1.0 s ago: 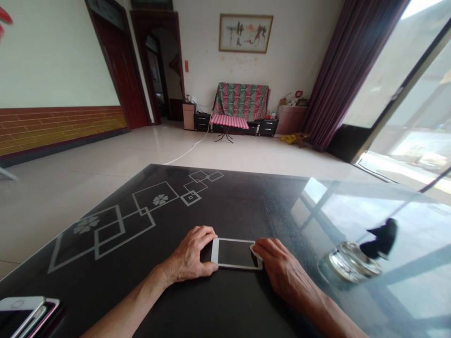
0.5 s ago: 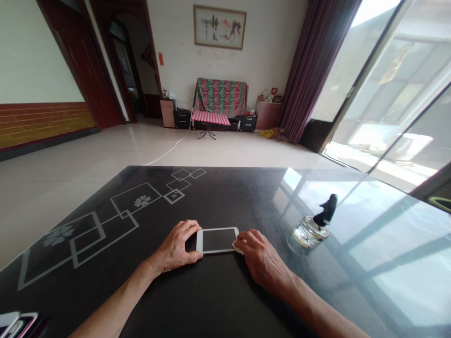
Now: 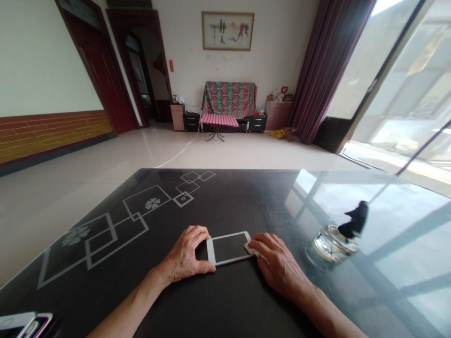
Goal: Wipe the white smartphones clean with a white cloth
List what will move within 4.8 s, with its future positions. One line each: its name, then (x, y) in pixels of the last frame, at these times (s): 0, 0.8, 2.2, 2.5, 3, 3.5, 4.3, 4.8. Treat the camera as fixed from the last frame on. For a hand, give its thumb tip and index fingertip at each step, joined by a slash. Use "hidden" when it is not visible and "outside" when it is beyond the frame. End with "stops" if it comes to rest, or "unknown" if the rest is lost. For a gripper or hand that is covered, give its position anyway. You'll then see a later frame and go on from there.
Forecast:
white cloth: (250, 249) (252, 244) (256, 241) (238, 255) (252, 245) (239, 255) (249, 240) (247, 235)
left hand: (215, 269)/(212, 243) (219, 273)/(218, 243) (223, 273)/(218, 250) (222, 274)/(218, 250) (225, 276)/(219, 249) (222, 273)/(219, 251) (215, 266)/(223, 244) (214, 266)/(223, 244)
right hand: (260, 253)/(246, 248) (260, 249)/(248, 241) (260, 246)/(251, 243) (239, 266)/(231, 266) (256, 251)/(244, 246) (244, 262)/(234, 262) (256, 244)/(247, 244) (253, 237)/(246, 240)

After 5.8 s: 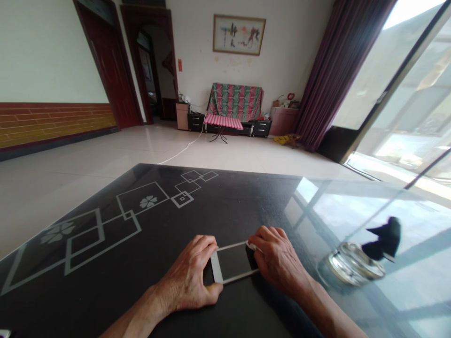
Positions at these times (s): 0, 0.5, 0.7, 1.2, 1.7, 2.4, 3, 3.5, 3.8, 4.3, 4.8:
white cloth: (252, 246) (244, 248) (252, 247) (234, 255) (240, 259) (235, 254) (233, 256) (226, 265) (224, 261) (227, 279) (225, 277)
left hand: (214, 280)/(224, 256) (213, 280)/(224, 255) (213, 280)/(224, 255) (214, 282)/(225, 254) (212, 287)/(213, 252) (219, 291)/(215, 254) (219, 291)/(215, 254) (216, 291)/(214, 254) (216, 292)/(214, 255) (213, 289)/(215, 255) (210, 282)/(215, 256)
right hand: (258, 247)/(251, 251) (252, 252)/(244, 253) (259, 250)/(248, 249) (243, 259)/(234, 259) (245, 262)/(234, 257) (239, 257)/(231, 259) (235, 256)/(227, 256) (227, 267)/(217, 267) (224, 262)/(215, 261) (231, 279)/(220, 283) (230, 277)/(219, 281)

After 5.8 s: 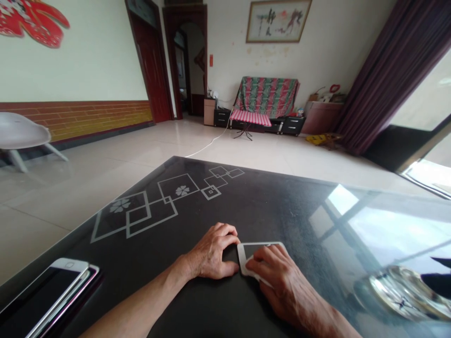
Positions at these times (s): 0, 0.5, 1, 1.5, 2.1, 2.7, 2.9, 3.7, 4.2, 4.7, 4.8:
white cloth: (256, 276) (260, 274) (256, 267) (260, 269) (255, 267) (259, 269) (260, 267) (260, 262) (259, 245) (258, 251) (253, 249)
left hand: (234, 267)/(241, 250) (241, 278)/(243, 248) (244, 276)/(246, 245) (245, 275)/(247, 245) (241, 271)/(247, 246) stops
right hand: (263, 278)/(247, 275) (271, 279)/(254, 275) (262, 272)/(249, 266) (267, 274)/(252, 278) (260, 275)/(247, 279) (269, 278)/(254, 280) (273, 278)/(254, 275) (266, 276)/(251, 273) (262, 264)/(246, 254) (261, 261)/(249, 259) (256, 252)/(246, 249)

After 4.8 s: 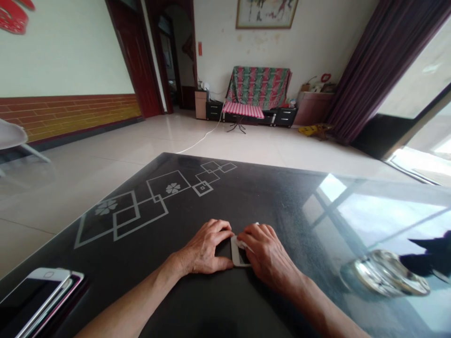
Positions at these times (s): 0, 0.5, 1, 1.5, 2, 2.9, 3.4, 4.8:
white cloth: (245, 243) (246, 255) (245, 262) (244, 258) (242, 246) (253, 262) (252, 245) (251, 252)
right hand: (248, 246)/(238, 244) (243, 251)/(239, 257) (245, 260)/(237, 264) (244, 256)/(240, 263) (245, 249)/(237, 251) (253, 262)/(248, 270) (253, 243)/(247, 245) (258, 255)/(245, 256)

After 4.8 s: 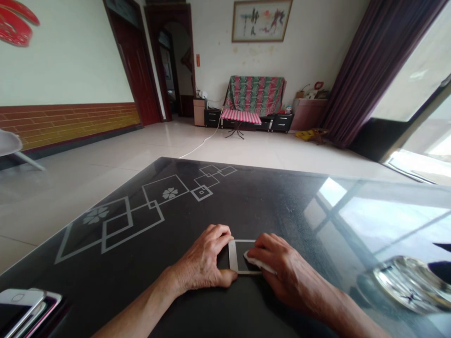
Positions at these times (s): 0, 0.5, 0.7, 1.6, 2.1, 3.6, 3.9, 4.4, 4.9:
white cloth: (258, 263) (261, 265) (264, 276) (262, 246) (264, 268) (278, 266) (284, 271) (286, 260) (283, 247)
right hand: (266, 265)/(251, 268) (269, 265)/(255, 271) (271, 273)/(257, 282) (266, 247)/(252, 247) (275, 267)/(261, 274) (288, 265)/(269, 267) (293, 272)/(275, 272) (295, 260)/(276, 261) (287, 247)/(273, 247)

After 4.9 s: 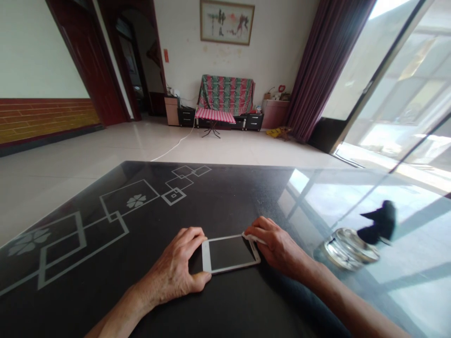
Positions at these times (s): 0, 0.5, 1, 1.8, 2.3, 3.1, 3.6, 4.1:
white cloth: (252, 238) (262, 263) (250, 238) (247, 244) (247, 244) (244, 240) (230, 243) (215, 247)
left hand: (201, 270)/(212, 246) (201, 270)/(211, 246) (201, 271)/(211, 247) (202, 271)/(211, 246) (203, 271)/(212, 246) (203, 273)/(211, 246) (206, 275)/(211, 246) (207, 280)/(211, 242)
right hand: (256, 237)/(244, 240) (273, 261)/(257, 270) (256, 238)/(247, 242) (256, 244)/(244, 249) (255, 246)/(241, 248) (252, 240)/(242, 244) (240, 247)/(228, 246) (224, 250)/(211, 248)

